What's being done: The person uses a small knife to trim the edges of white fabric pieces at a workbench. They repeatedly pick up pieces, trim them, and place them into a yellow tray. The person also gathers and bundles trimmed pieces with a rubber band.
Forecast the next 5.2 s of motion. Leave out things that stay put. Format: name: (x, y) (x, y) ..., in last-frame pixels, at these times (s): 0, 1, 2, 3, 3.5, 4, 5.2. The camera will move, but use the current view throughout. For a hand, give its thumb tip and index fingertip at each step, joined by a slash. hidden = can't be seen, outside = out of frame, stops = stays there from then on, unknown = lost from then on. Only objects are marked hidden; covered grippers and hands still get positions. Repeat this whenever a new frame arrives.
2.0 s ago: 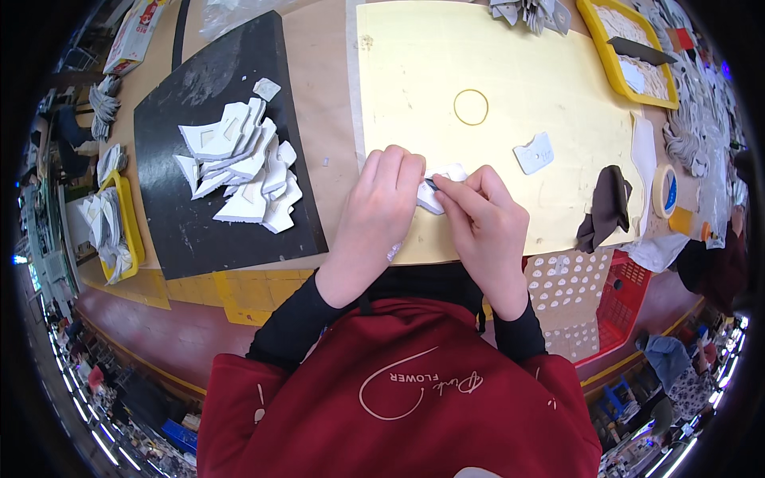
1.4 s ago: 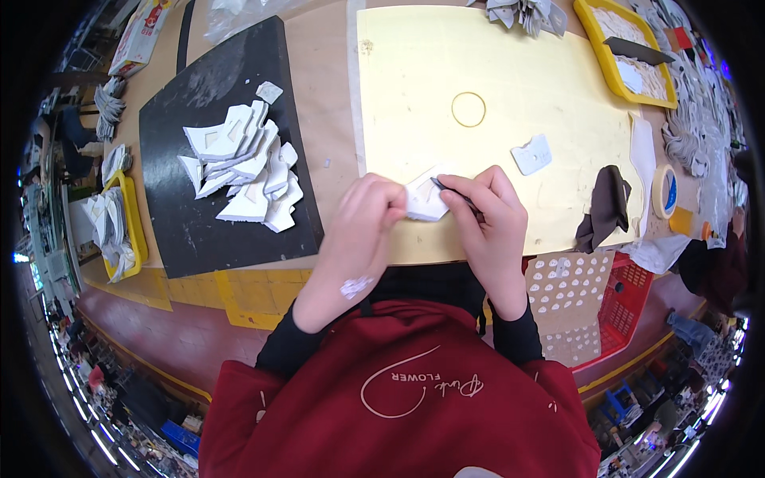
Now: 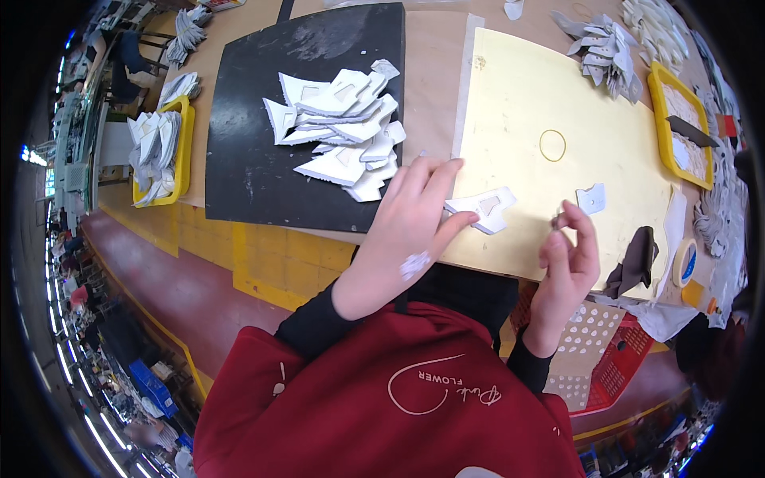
thread snips with blue handle: (558, 222) (515, 252) (516, 241) (533, 248) (549, 226) (561, 206) (561, 206)
white fabric piece: (484, 209) (469, 220) (503, 215) (495, 173) (338, 127) (351, 97) (344, 118)
pile of white fabric pieces: (341, 129) (341, 129) (341, 129) (341, 129) (341, 129) (345, 119) (313, 128)
left hand: (465, 226)/(470, 193) (466, 229)/(461, 223) (499, 230)/(492, 223) (477, 185)/(474, 176) (288, 106)/(266, 85) (360, 155)/(345, 116) (185, 74)/(183, 62)
right hand: (545, 236)/(557, 206) (495, 255)/(506, 226) (521, 241)/(513, 219) (520, 246)/(526, 206) (517, 202)/(522, 167) (368, 109)/(392, 59) (355, 104)/(389, 53)

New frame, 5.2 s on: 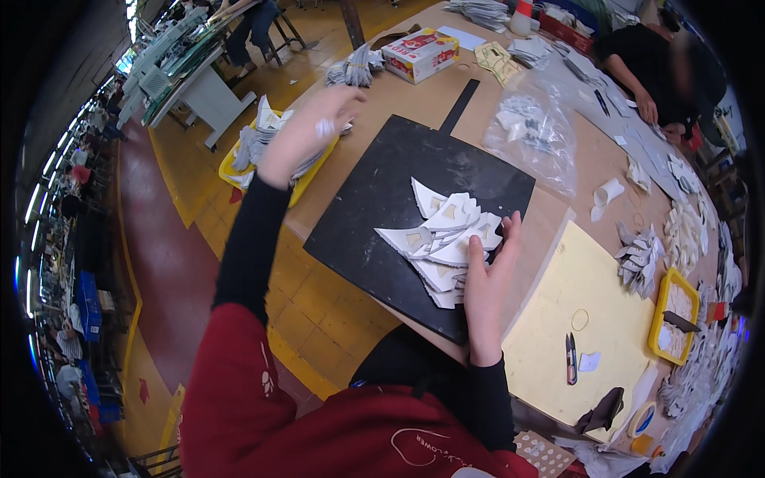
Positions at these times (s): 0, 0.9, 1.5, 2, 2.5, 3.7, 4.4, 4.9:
stack of grey fabric pieces: hidden (349, 111) (325, 108) (325, 108) (320, 101) (260, 155) stops
banded bundle of fabric pieces: (356, 68) (356, 68) (356, 68) (356, 68) (356, 68) (356, 68) (357, 67) (442, 131)
left hand: (359, 114)/(360, 100) (348, 119)/(350, 104) (257, 127)/(260, 126) (285, 95)/(285, 87) (327, 106)/(336, 89) (237, 146)/(225, 169) (369, 72)/(356, 58) (423, 149)/(425, 108)
right hand: (479, 239)/(515, 215) (479, 251)/(514, 226) (468, 253)/(503, 222) (470, 253)/(501, 222) (480, 250)/(502, 224) (472, 255)/(494, 228) stops

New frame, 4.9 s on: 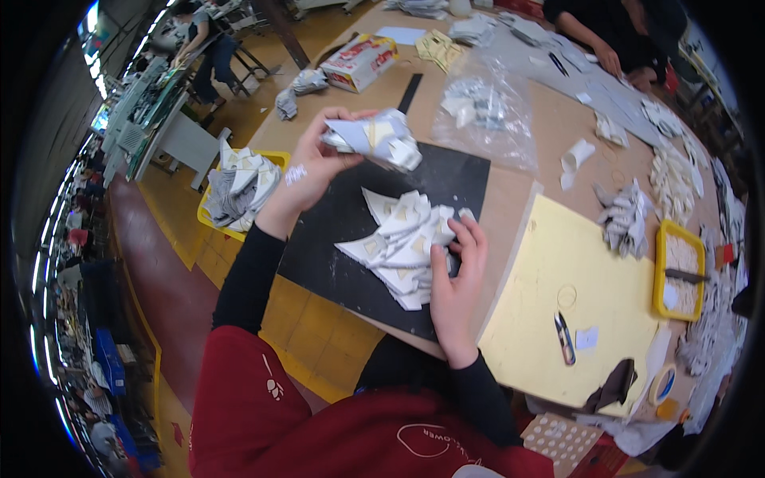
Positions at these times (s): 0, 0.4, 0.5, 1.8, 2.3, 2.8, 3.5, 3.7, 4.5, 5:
white fabric piece: (421, 244) (421, 244) (421, 244) (421, 244) (421, 244) (432, 264) hidden hidden hidden hidden
banded bundle of fabric pieces: (373, 137) (508, 305) (513, 316) (604, 309) (602, 320) stops
small bundle of fabric pieces: (286, 104) (286, 104) (286, 104) (286, 104) (286, 104) (286, 104) (286, 104) (286, 104) (282, 110) (304, 108)
white fabric piece: hidden hidden hidden (365, 247) (353, 248) (383, 263) hidden hidden hidden hidden
left hand: (360, 160)/(352, 120) (485, 325)/(495, 283) (492, 325)/(501, 283) (374, 241)/(376, 221) (349, 248)/(352, 246) (372, 257)/(383, 256) (396, 247)/(405, 216) (352, 141)/(350, 119) (274, 104)/(283, 103) (297, 104)/(311, 98)
right hand: (435, 251)/(452, 223) (512, 304)/(530, 280) (520, 314)/(534, 293) (600, 318)/(622, 304) (443, 265)/(460, 251) (441, 274)/(446, 271) (421, 271)/(444, 229) (442, 254)/(466, 216) (475, 239)/(483, 222) (475, 234)/(476, 224)

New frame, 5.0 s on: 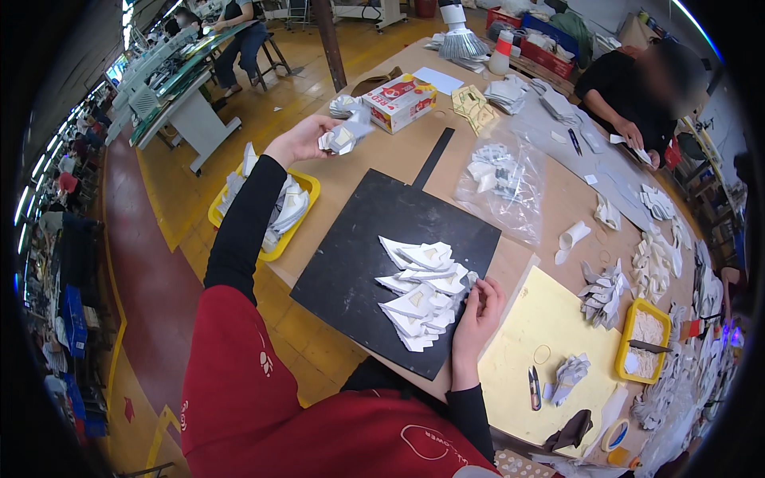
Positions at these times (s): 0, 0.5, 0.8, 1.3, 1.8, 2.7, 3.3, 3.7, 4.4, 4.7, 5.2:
thread snips with blue handle: (534, 388) (534, 388) (534, 388) (534, 388) (534, 388) (534, 388) (534, 388) (534, 388) (534, 388) (530, 387) (514, 426)
small bundle of fabric pieces: (342, 136) (345, 154) stops
bundle of grey-white fabric pieces: (344, 106) (344, 106) (350, 107) (352, 115) (353, 102) (482, 366) (484, 382) (493, 380) (511, 358) (504, 356) (504, 356)
yellow rubber band: hidden hidden hidden hidden hidden (475, 359) (513, 388) (516, 385) (571, 399) stops
white fabric piece: hidden hidden hidden hidden hidden hidden hidden hidden hidden (497, 371) (472, 399)
left hand: (333, 128)/(347, 125) (353, 130)/(349, 109) (345, 118)/(350, 99) (336, 115)/(320, 104) (350, 117)/(339, 95) (460, 370)/(493, 364) (488, 397)/(494, 366) (498, 390)/(497, 360) (509, 354)/(526, 326) (481, 384)/(504, 372) (468, 390)/(477, 394)
right hand: (475, 291)/(477, 282) (475, 294)/(475, 286) (472, 296)/(472, 287) (473, 293)/(472, 286) (466, 297)/(466, 289) (484, 382)/(489, 381) (519, 395)/(516, 398) (515, 384)/(514, 386) (559, 406)/(571, 400) (526, 391)/(534, 383) (485, 415)/(489, 405)

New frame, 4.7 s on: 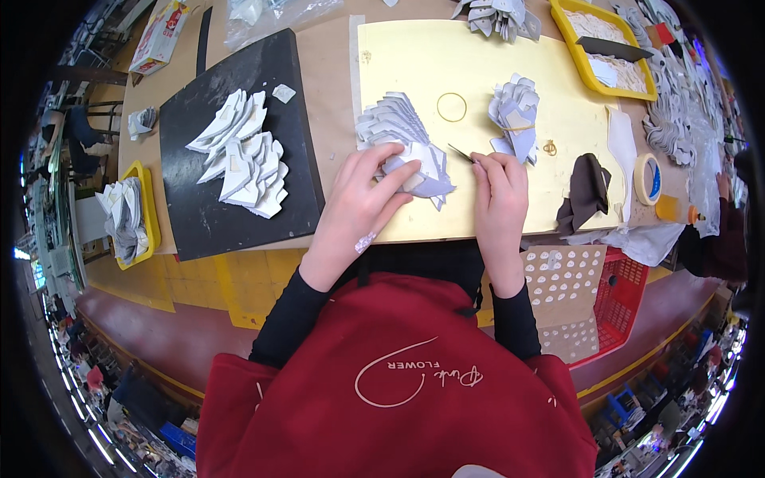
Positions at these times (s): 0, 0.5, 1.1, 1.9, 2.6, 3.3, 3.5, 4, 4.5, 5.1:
thread snips with blue handle: (471, 160) (469, 230) (462, 228) (440, 230) (423, 232) (427, 219) (472, 214) (433, 211) (439, 167) (409, 208)
bundle of grey-white fabric pieces: (400, 141) (400, 141) (400, 141) (400, 141) (400, 141) (400, 141) (400, 141) (400, 141) (402, 131) (396, 121)
white fabric piece: (415, 167) (391, 224) (406, 207) (380, 212) (391, 194) (250, 160) stops
white fabric piece: hidden (410, 180) (410, 180) (410, 180) (410, 180) (410, 180) (410, 180) (402, 190) (412, 153) (392, 199)
left hand: (405, 196)/(415, 163) (375, 216)/(380, 215) (412, 226)/(404, 193) (385, 220)/(389, 209) (385, 207)/(388, 200) (236, 176)/(219, 168) (346, 194)/(328, 171) (396, 199)/(386, 176) (405, 166)/(395, 137) (395, 220)/(388, 207)
right hand: (479, 169)/(481, 153) (427, 235)/(424, 217) (417, 220)/(415, 214) (416, 228)/(402, 207) (429, 215)/(412, 200) (431, 232)/(429, 191) (455, 211)/(461, 181) (422, 207)/(429, 194) (426, 168)/(447, 136) (416, 215)/(402, 186)

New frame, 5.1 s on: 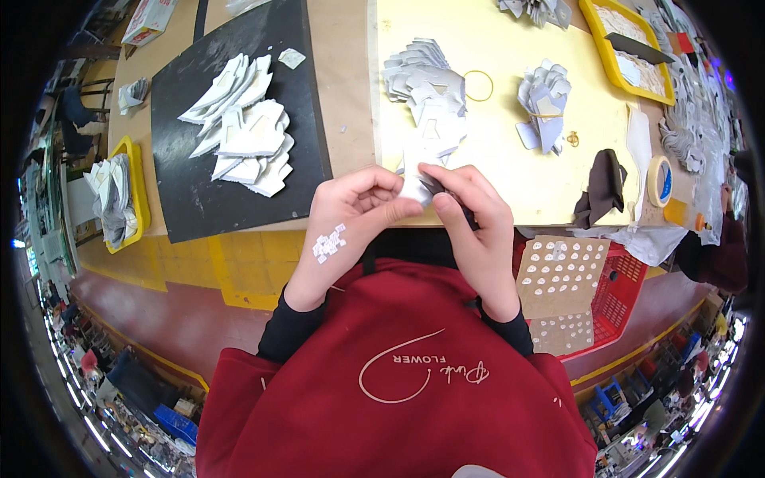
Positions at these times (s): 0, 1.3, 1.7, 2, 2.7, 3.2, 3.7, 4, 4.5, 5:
thread snips with blue handle: (440, 191) (429, 195) (434, 193) (446, 201) (462, 188) (459, 196) (438, 212) (431, 205) (426, 198) (392, 242)
white fabric piece: (417, 179) (398, 181) (402, 181) (401, 173) (240, 131) stops
white fabric piece: (440, 134) (440, 134) (440, 134) (440, 134) (440, 134) (430, 169) (384, 174) (379, 179) (390, 186) (397, 150)
left hand: (414, 202)/(407, 187) (410, 194)/(393, 190) (410, 194)/(394, 193) (407, 187)/(395, 185) (257, 138)/(232, 122) (413, 187)/(408, 177) (390, 188)/(381, 178) (393, 194)/(383, 184) (404, 203)/(393, 191) (388, 160)/(375, 159)
right hand: (439, 198)/(426, 165) (430, 207)/(417, 176) (432, 201)/(420, 174) (455, 188)/(428, 166) (450, 192)/(448, 157) (438, 189)/(442, 158) (426, 213)/(420, 174) (418, 212)/(420, 167) (428, 209)/(414, 178) (392, 255)/(358, 229)

